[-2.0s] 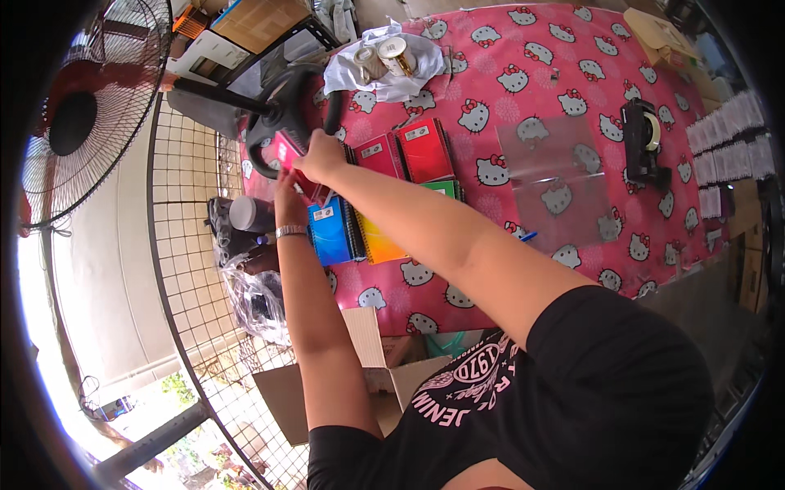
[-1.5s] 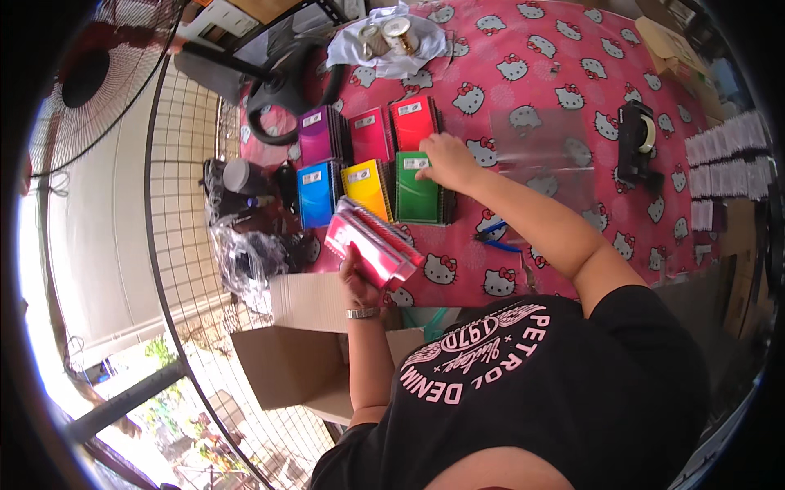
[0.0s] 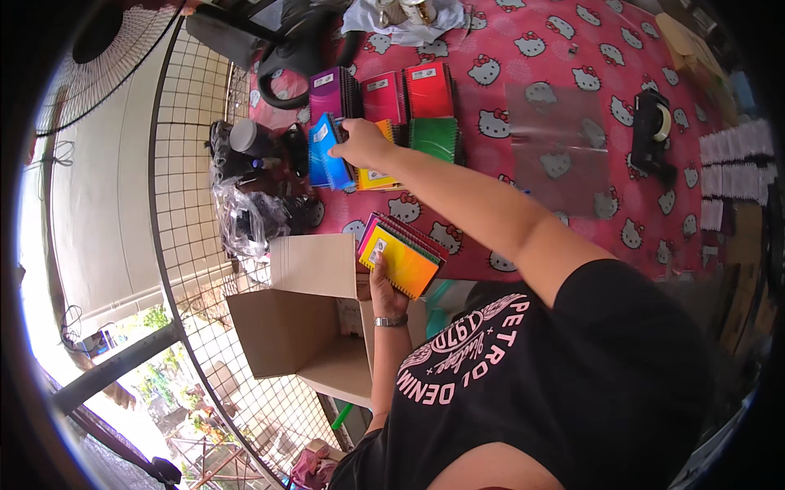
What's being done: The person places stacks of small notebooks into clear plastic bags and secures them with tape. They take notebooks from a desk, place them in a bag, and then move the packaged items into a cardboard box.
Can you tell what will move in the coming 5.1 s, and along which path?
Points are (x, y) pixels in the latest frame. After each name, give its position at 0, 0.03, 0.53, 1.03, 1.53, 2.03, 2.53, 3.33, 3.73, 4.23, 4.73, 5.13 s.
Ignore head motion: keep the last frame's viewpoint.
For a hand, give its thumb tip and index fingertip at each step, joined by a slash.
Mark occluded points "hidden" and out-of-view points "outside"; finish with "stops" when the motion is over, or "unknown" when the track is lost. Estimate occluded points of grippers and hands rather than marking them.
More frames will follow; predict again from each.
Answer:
stack of small colorful spiral notebooks: (401, 255) (404, 253) (543, 171) (557, 178) (557, 185) (562, 145) stops
left hand: (377, 252)/(387, 239) (373, 250)/(387, 236) (543, 200)/(527, 165) (550, 198)/(547, 161) (546, 201)/(544, 167) (552, 131)/(544, 124) (553, 132)/(543, 127) (491, 205)/(492, 196) (490, 207)/(492, 197) (526, 150)/(524, 145) (570, 191)/(570, 158) (575, 187)/(571, 152)
right hand: (338, 152)/(349, 131) (341, 157)/(348, 141) (552, 202)/(562, 146) (562, 193)/(576, 162) (572, 202)/(581, 161) (582, 149)/(574, 156) (542, 210)/(548, 201) (533, 206)/(535, 200) (537, 199)/(539, 195) (591, 159)/(594, 149) (563, 101)/(562, 89) (548, 98)/(547, 92)

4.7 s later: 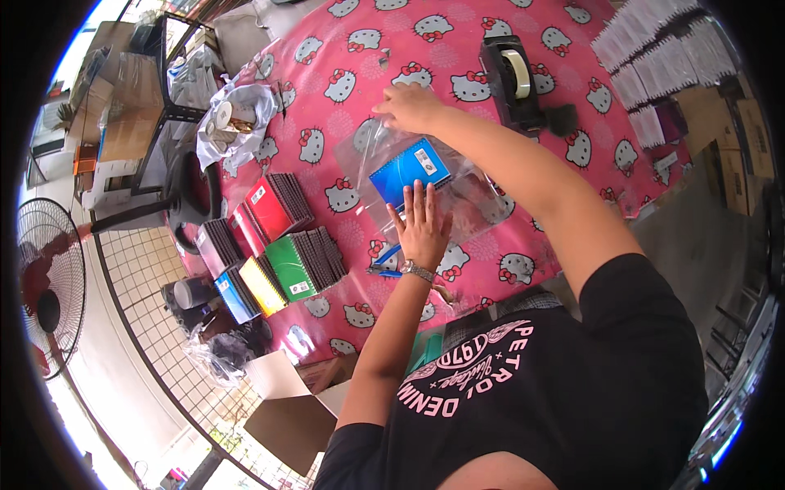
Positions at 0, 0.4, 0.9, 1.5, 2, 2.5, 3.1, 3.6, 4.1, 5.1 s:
left hand: (449, 215)/(427, 185) (449, 210)/(424, 179) (411, 194)/(410, 175) (394, 190)/(391, 173) (399, 173)/(397, 163) (395, 167)/(395, 161) (395, 175)/(396, 169) (395, 171)/(397, 169) (394, 183)/(395, 167) (418, 199)/(405, 175)
right hand: (393, 128)/(385, 115) (381, 132)/(376, 127) (403, 168)/(398, 163) (411, 172)/(406, 169) (430, 153)/(435, 150) (407, 219)/(404, 188) (446, 116)/(458, 114) (406, 230)/(406, 190) (479, 152)/(489, 131) (409, 172)/(415, 170)

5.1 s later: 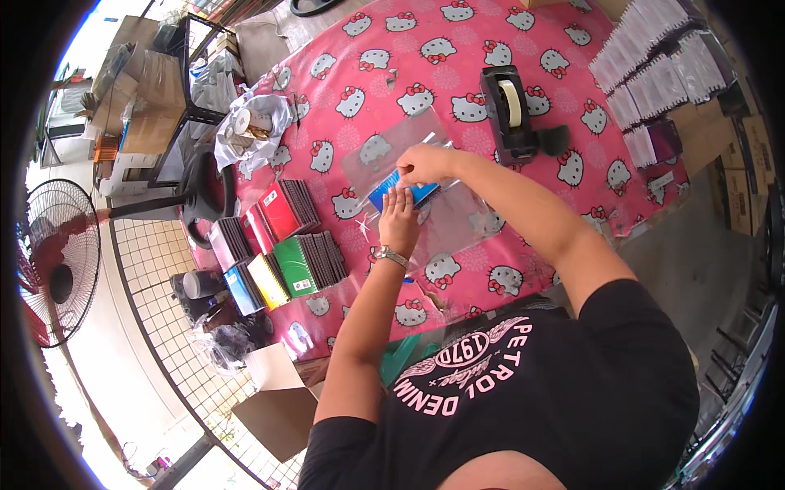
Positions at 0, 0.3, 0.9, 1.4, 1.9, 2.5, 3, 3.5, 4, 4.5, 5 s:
stack of small colorful spiral notebooks: (404, 190) (404, 190) (414, 193) (436, 224) (430, 223) (435, 225) (433, 217) (437, 216) (434, 221) (426, 227) (434, 234)
clear plastic wrapping sheet: (406, 189) (406, 189) (424, 194) (436, 224) (430, 223) (435, 223) (433, 217) (437, 216) (434, 221) (426, 227) (433, 230)
left hand: (417, 211)/(405, 188) (417, 211)/(408, 191) (415, 218)/(414, 196) (411, 228)/(418, 202) (410, 227)/(416, 202) (415, 249)/(427, 234) (420, 234)/(414, 224) (419, 231)/(418, 208) (420, 233)/(417, 212) (416, 251)/(415, 244) (424, 254)/(413, 219)
right hand: (408, 186)/(414, 184) (419, 190)/(422, 177) (402, 180)/(414, 171) (461, 222)/(451, 205) (443, 223)/(435, 208) (448, 250)/(447, 237) (447, 202)/(449, 195) (520, 139)/(518, 143) (423, 215)/(428, 202) (419, 238)/(407, 206) (453, 254)/(447, 203)

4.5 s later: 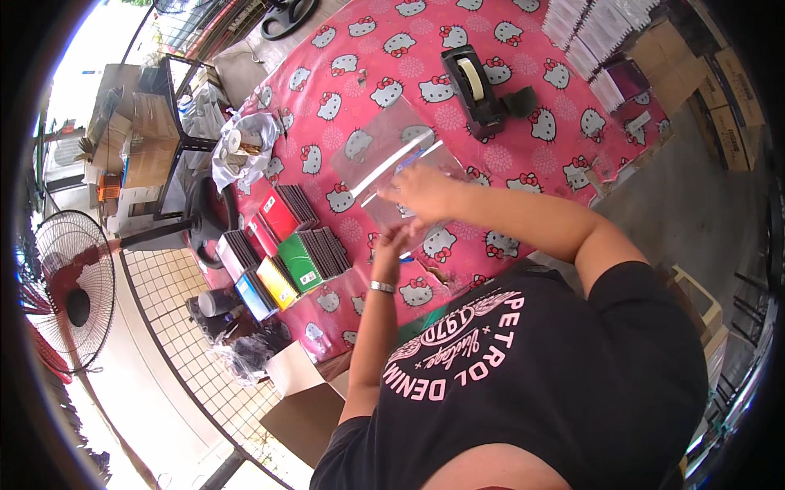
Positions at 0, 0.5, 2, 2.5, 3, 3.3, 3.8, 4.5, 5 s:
stack of small colorful spiral notebooks: (415, 206) (423, 210) (431, 212) (421, 197) (423, 197) (422, 201) (430, 192) (644, 76) (618, 78)
clear plastic wrapping sheet: (415, 206) (421, 206) (431, 212) (421, 197) (423, 197) (422, 201) (430, 192) (644, 76) (618, 78)
left hand: (410, 230)/(409, 225) (418, 230)/(401, 200) (420, 225)/(416, 213) (414, 212)/(406, 206) (415, 208)/(409, 189) (414, 210)/(409, 192) (416, 209)/(416, 189) (422, 207)/(423, 195) (266, 261)/(262, 252)
right hand: (409, 215)/(392, 188) (443, 224)/(428, 177) (436, 216)/(431, 204) (467, 125)/(471, 122) (493, 150)/(492, 149) (409, 199)/(415, 184) (444, 188)/(439, 164) (657, 76)/(652, 89) (508, 104)/(519, 96)

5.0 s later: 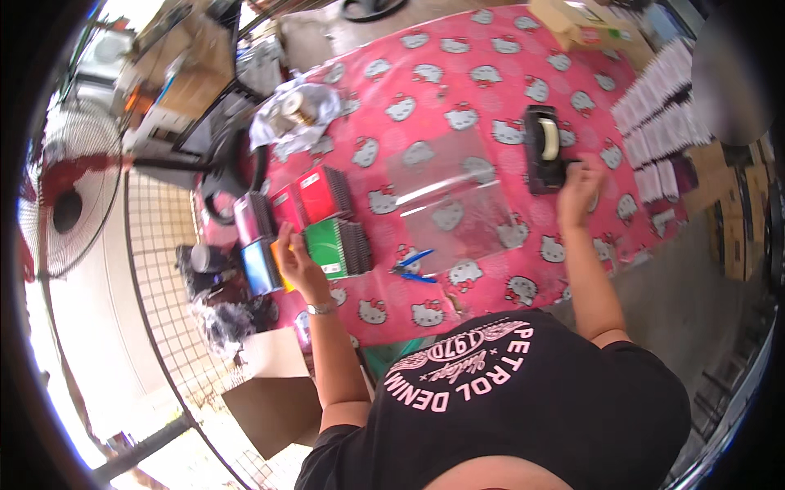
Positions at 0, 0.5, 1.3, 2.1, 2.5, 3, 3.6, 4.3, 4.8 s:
stack of small colorful spiral notebooks: (250, 217) (255, 217) (243, 221) (305, 283) (313, 311) (305, 309) (324, 314) (336, 332) (325, 311)
left hand: (296, 237)/(294, 226) (258, 230)/(248, 225) (231, 224)/(237, 219) (288, 289)/(295, 273) (298, 308)/(308, 291) (302, 325)/(314, 304) (306, 316)/(311, 306) (315, 337)/(326, 320) (305, 326)/(321, 303)
right hand: (574, 170)/(585, 166) (301, 201)/(308, 193) (247, 219)/(257, 203) (322, 188)/(339, 168) (314, 246)/(320, 208) (302, 343)/(296, 340) (289, 243)/(288, 222) (267, 263)/(263, 232) (309, 295)/(303, 266)

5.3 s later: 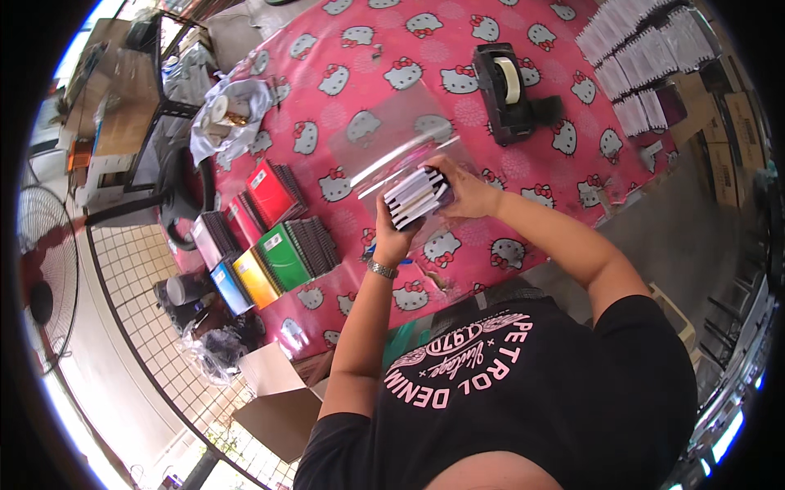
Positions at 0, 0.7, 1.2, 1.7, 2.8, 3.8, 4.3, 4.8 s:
stack of small colorful spiral notebooks: (417, 197) (424, 203) (410, 167) (398, 164) stops
left hand: (424, 221)/(396, 188) (430, 222)/(408, 189) (393, 177)/(389, 157) (383, 160)/(380, 155) (376, 255)/(373, 248) (359, 203)/(355, 198) (437, 202)/(414, 173) (438, 200)/(416, 171)
right hand: (437, 211)/(423, 167) (438, 213)/(429, 174) (428, 163)/(429, 155) (421, 179)/(428, 164) (415, 236)/(416, 229) (435, 164)/(433, 150) (398, 151)/(387, 136) (379, 121)/(375, 120)

